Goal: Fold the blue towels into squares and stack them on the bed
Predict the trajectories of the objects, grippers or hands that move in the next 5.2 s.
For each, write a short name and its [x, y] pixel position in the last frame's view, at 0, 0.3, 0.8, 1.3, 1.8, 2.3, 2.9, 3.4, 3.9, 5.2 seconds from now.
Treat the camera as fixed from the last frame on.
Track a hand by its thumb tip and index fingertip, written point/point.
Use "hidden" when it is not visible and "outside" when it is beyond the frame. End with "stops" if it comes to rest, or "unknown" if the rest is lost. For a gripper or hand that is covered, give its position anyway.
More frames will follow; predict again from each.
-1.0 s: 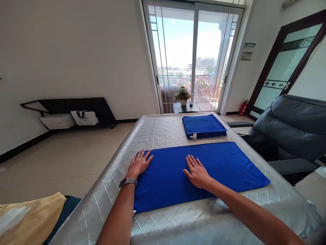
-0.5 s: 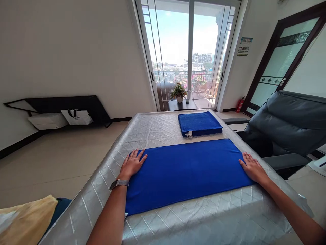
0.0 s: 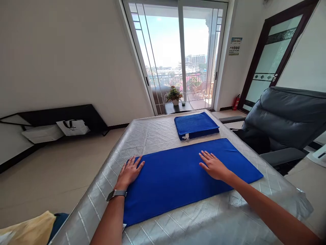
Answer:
right hand: [201, 164]/[200, 154] [202, 156]/[201, 148] [222, 143]/[222, 138] [217, 143]/[217, 138] [190, 155]/[190, 148] [222, 143]/[223, 138] [218, 143]/[217, 139] [175, 161]/[176, 152] [221, 143]/[221, 138] [188, 168]/[188, 156]

